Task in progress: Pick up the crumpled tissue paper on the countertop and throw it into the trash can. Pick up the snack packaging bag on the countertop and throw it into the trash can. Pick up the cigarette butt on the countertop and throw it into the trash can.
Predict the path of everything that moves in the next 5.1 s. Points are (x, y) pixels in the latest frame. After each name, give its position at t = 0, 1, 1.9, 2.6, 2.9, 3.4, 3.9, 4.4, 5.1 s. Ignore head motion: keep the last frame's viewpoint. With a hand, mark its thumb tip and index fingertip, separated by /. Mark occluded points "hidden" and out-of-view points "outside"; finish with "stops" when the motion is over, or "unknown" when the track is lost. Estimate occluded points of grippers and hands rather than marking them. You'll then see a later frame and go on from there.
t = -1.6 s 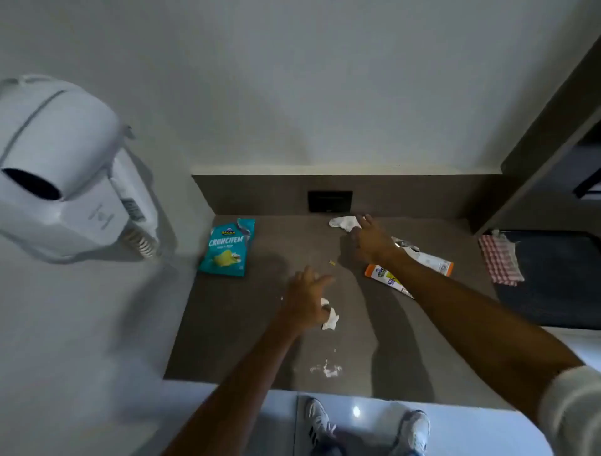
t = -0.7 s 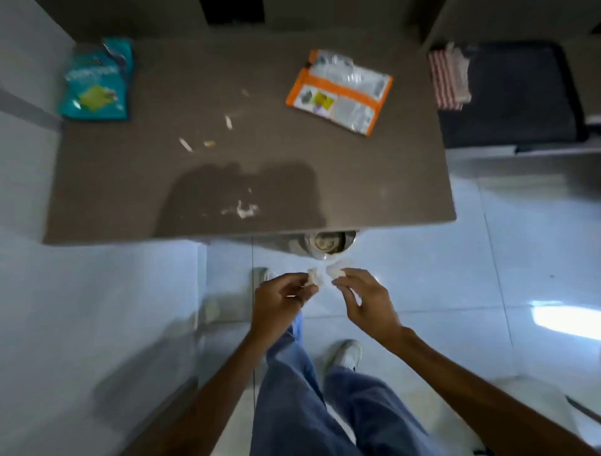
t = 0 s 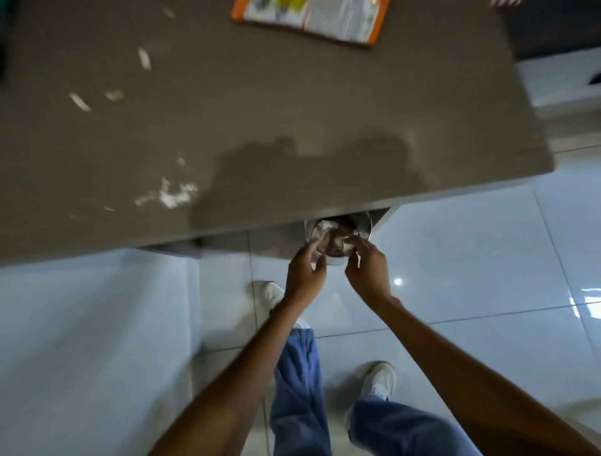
teal snack bag: hidden outside (336, 238) stops
orange and silver snack bag: (312, 14) outside (342, 222) (347, 236) stops
white cigarette butt: (80, 102) (80, 102) (80, 102) (80, 102) (80, 102) (90, 108) (114, 99) (137, 96) hidden
left hand: (324, 256)/(322, 244) outside (338, 261)/(339, 251) (326, 270)/(312, 235) (253, 307)/(217, 254) (52, 103)/(64, 61) (87, 117)/(90, 98) (117, 111)/(124, 98) (362, 273)/(358, 271)
right hand: (357, 257)/(345, 240) (324, 25)/outside (338, 255)/(340, 238) (355, 264)/(358, 223) (289, 300)/(267, 252) (154, 21)/(159, 17) (155, 69)/(137, 76) (212, 92)/(196, 94) (368, 261)/(368, 257)

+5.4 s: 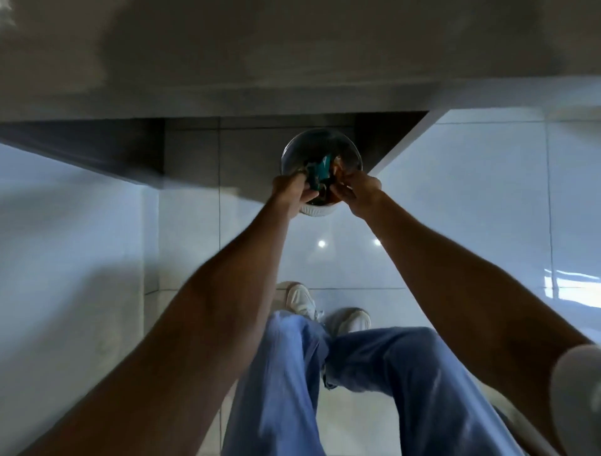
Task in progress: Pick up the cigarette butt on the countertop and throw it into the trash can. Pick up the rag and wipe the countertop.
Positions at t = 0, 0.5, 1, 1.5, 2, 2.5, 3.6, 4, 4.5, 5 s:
round metal trash can: (321, 170) (321, 170) (321, 170) (321, 170) (321, 170) (319, 167) (88, 238) (47, 224) outside outside
left hand: (308, 183)/(307, 185) (401, 146)/(384, 76) outside outside (295, 276)/(256, 209) (308, 199)/(274, 186) (85, 284)/(95, 258) (42, 262)/(57, 232) outside outside
right hand: (339, 179)/(338, 179) (558, 127)/(496, 98) outside outside (324, 228)/(339, 101) (330, 187)/(342, 191) outside outside outside outside

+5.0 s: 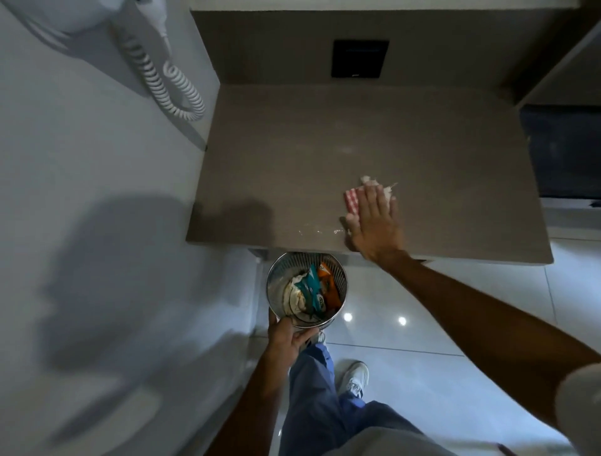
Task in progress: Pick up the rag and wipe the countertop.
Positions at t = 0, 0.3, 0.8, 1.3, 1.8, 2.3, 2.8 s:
red and white checkered rag: (367, 198) (289, 214) (329, 278) (478, 211) (475, 207) stops
round metal trash can: (306, 289) (312, 293) (325, 296) (399, 289) (418, 291) (399, 279) (487, 273)
left hand: (298, 325)/(287, 300) (309, 313)/(294, 301) (320, 327)/(310, 309) (392, 301)/(376, 288) (414, 309)/(398, 298) (395, 289)/(381, 280) (477, 290)/(480, 267)
right hand: (348, 212)/(364, 188) (274, 258)/(275, 208) (345, 289)/(327, 278) (526, 217)/(517, 216) (441, 312)/(449, 301) (412, 284)/(412, 290) (507, 279)/(500, 263)

